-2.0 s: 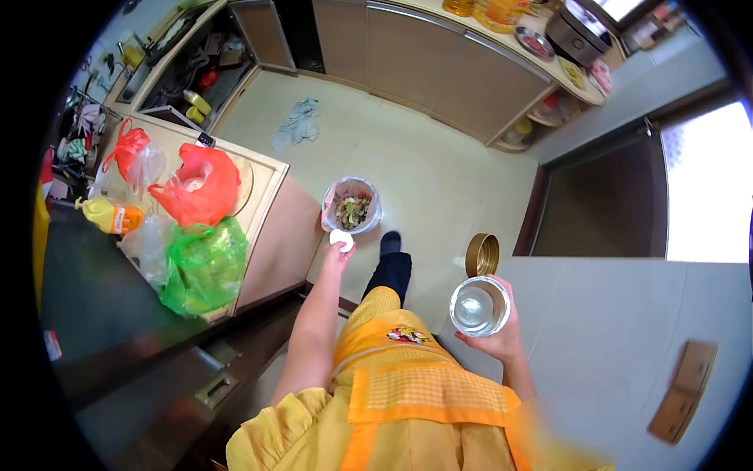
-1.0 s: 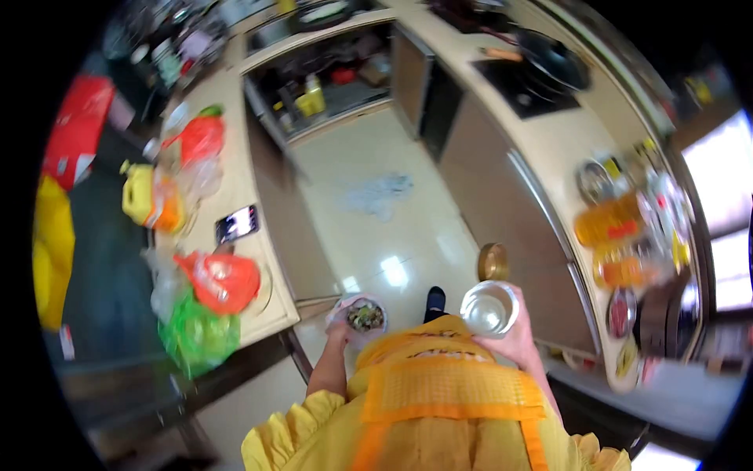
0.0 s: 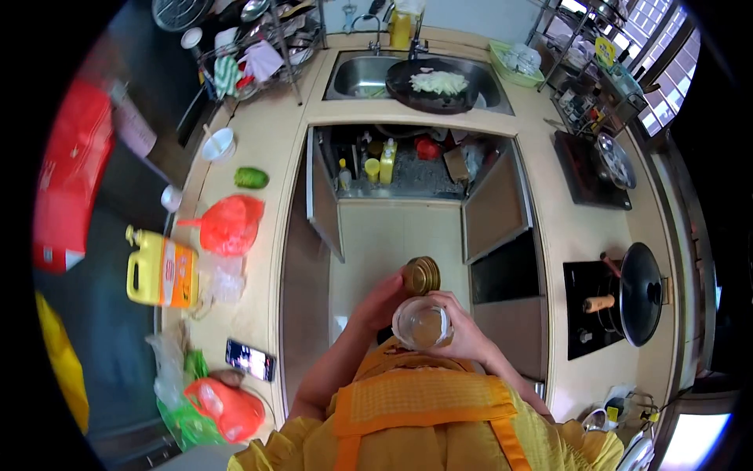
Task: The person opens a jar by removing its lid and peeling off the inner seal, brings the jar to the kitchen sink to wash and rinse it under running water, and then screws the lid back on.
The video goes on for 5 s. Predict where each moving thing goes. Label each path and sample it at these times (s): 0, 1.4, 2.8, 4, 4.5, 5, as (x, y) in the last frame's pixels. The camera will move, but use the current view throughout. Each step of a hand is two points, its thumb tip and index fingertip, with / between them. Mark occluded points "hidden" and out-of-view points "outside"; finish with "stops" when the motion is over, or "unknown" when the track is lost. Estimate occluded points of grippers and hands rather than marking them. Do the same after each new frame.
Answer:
clear jar with yellow label: (422, 324) (491, 73) (475, 47) (438, 33) (383, 47) (375, 45)
gold jar lid: (421, 276) (389, 54) (376, 59) (376, 51) (364, 46) (351, 42)
left hand: (399, 279)/(424, 270) (380, 48)/(385, 58) (368, 56)/(374, 63) (377, 55)/(376, 56) (371, 46)/(374, 44) (355, 42)/(347, 45)
right hand: (422, 350)/(428, 296) (486, 69)/(489, 77) (475, 44)/(473, 50) (438, 30)/(436, 34) (377, 50)/(386, 49) (371, 49)/(379, 48)

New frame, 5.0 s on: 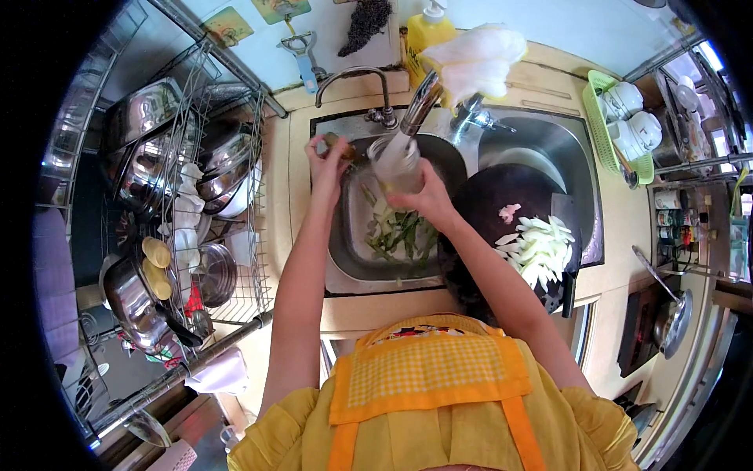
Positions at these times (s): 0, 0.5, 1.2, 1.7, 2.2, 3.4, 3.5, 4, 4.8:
clear jar with yellow label: (397, 165) (400, 169) (395, 167) (405, 162) (390, 167) (377, 163) (380, 167) (384, 177) (390, 184)
gold jar lid: (337, 148) (312, 131) (304, 143) stops
white dishcloth with yellow trim: (475, 62) (475, 62) (475, 62) (471, 56) (476, 158) (426, 208) (428, 184) (398, 178) hidden
left hand: (345, 141)/(327, 135) (327, 136)/(293, 133) (410, 191)/(390, 154) (375, 140)/(403, 140) (365, 156)/(392, 157) (383, 165)/(373, 158) (395, 175)/(372, 157) (397, 196)/(378, 157) (401, 197)/(388, 160)
right hand: (392, 196)/(407, 161) (392, 199)/(409, 162) (396, 202)/(408, 156) (465, 68)/(512, 42) (485, 189)/(498, 180) (415, 193)/(410, 177) (423, 167)/(429, 152) (396, 187)/(385, 171) (412, 190)/(396, 182)

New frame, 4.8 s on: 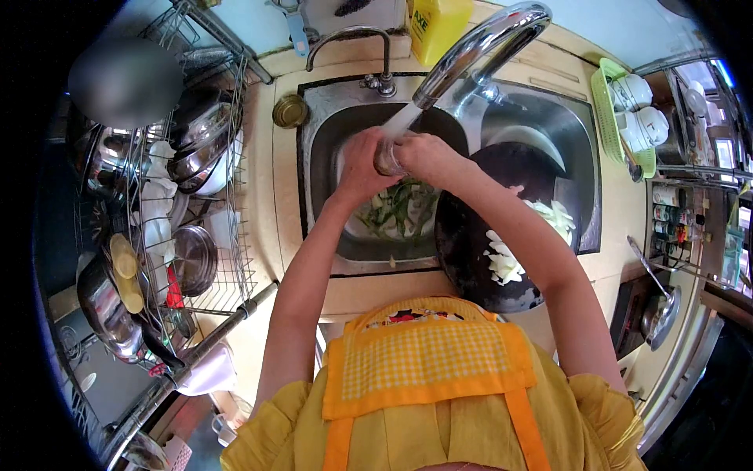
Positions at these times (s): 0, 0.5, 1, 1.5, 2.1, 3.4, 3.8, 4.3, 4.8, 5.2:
clear jar with yellow label: (387, 158) (378, 150) (372, 151) (360, 150) (372, 142) (374, 136) (373, 137) (378, 140) (363, 152) (366, 149)
white dishcloth with yellow trim: hidden hidden hidden hidden (386, 146) (370, 137) (371, 148) (375, 143) (373, 161) (368, 154)
left hand: (399, 172)/(387, 131) (382, 158)/(385, 122) (386, 164)/(379, 120) (335, 133)/(349, 131) (345, 123)/(348, 123) (346, 117)/(355, 116) (337, 119)/(363, 116) (345, 124)/(371, 118) (332, 128)/(353, 128) (350, 125)/(354, 128)
right hand: (412, 166)/(394, 156) (398, 161)/(389, 156) (393, 166)/(391, 162) (402, 168)/(385, 159) (410, 163)/(401, 155) (398, 172)/(380, 156) (378, 177)/(368, 161) (394, 159)/(379, 141) (401, 197)/(382, 165) (387, 190)/(373, 164)

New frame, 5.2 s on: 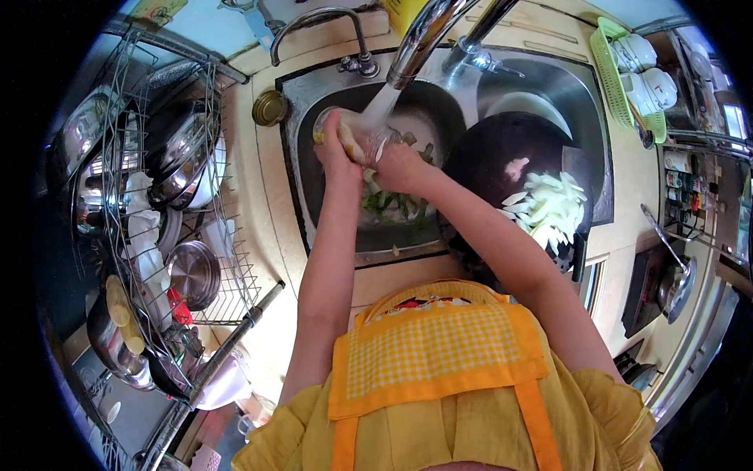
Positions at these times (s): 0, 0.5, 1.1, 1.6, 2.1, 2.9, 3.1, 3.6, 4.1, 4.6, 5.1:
clear jar with yellow label: (353, 137) (367, 129) (333, 132) (323, 120) (357, 110) (353, 130) (356, 134) (361, 138) (362, 139) (358, 138) (357, 130)
white dishcloth with yellow trim: (356, 140) (369, 138) (416, 112) (387, 128) (397, 119) (409, 117) (421, 120) (391, 120) (365, 139) (361, 138) (351, 128)
left hand: (331, 114)/(338, 116) (323, 107)/(344, 107) (298, 122)/(322, 110) (319, 113)/(276, 110) (392, 119)/(332, 91) (324, 117)/(354, 108) (323, 121)/(357, 112) (332, 128)/(360, 122) (325, 123)/(347, 119) (330, 120)/(341, 125) (328, 118)/(347, 113)
right hand: (380, 177)/(363, 152) (380, 151)/(372, 146) (435, 111)/(424, 111) (384, 109)/(378, 112) (394, 111)/(389, 115) (400, 106)/(411, 100) (428, 91)/(439, 82) (410, 96)/(409, 89) (400, 163)/(378, 151) (394, 153)/(370, 136) (368, 165)/(356, 151)

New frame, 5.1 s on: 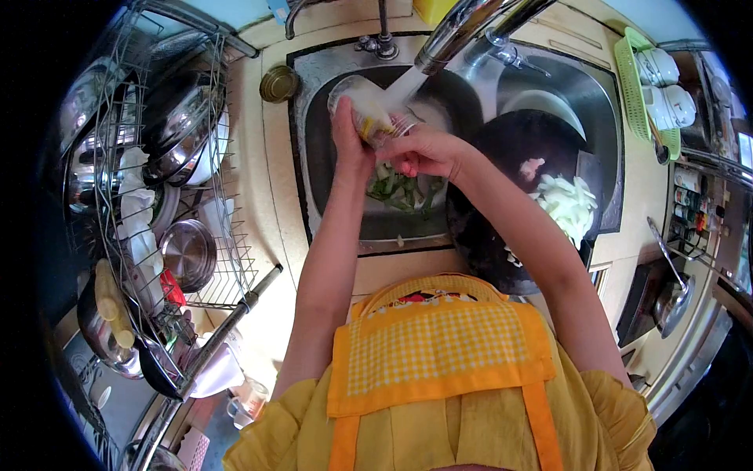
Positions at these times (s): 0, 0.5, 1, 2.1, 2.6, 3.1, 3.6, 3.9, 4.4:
clear jar with yellow label: (371, 113) (378, 110) (372, 110) (369, 116) (336, 111) (330, 110) (366, 116) stops
white dishcloth with yellow trim: (366, 111) (371, 109) (365, 112) (382, 130) (384, 120) (429, 108) (414, 103) (412, 104) hidden
left hand: (341, 99)/(361, 94) (337, 96)/(354, 90) (324, 98)/(357, 81) (327, 96)/(345, 90) (293, 96)/(309, 90) (280, 109)/(310, 96) (323, 108)/(360, 96) (314, 106)/(351, 97) (320, 122)/(351, 109)
right hand: (382, 152)/(370, 136) (420, 137)/(397, 123) (384, 153)/(367, 135) (389, 163)/(369, 138) (416, 137)/(405, 128) (444, 104)/(438, 101) (408, 87)/(406, 92) (402, 91)/(402, 92) (394, 101)/(381, 84)

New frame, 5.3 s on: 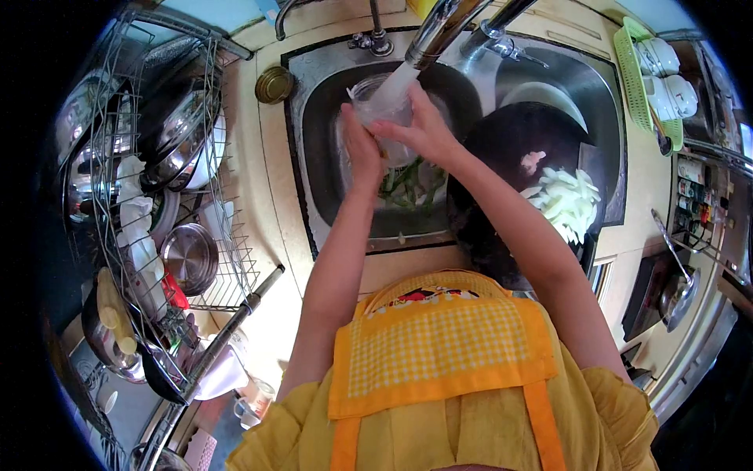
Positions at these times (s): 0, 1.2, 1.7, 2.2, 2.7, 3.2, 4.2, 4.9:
clear jar with yellow label: (384, 112) (408, 136) (390, 102) (395, 105) (393, 119) (379, 121) (373, 138) (360, 131)
left hand: (345, 108)/(376, 107) (372, 127)/(373, 120) (366, 103)/(359, 102) (362, 120)/(357, 116) (338, 135)/(336, 136) (374, 154)/(354, 118) (384, 165)/(359, 112) (372, 153)/(340, 111)
right hand: (382, 107)/(390, 85) (386, 150)/(386, 104) (372, 129)/(398, 76) (390, 127)/(404, 79) (393, 141)/(398, 96) (381, 148)/(389, 94) (378, 111)/(380, 106) (388, 105)/(387, 106)

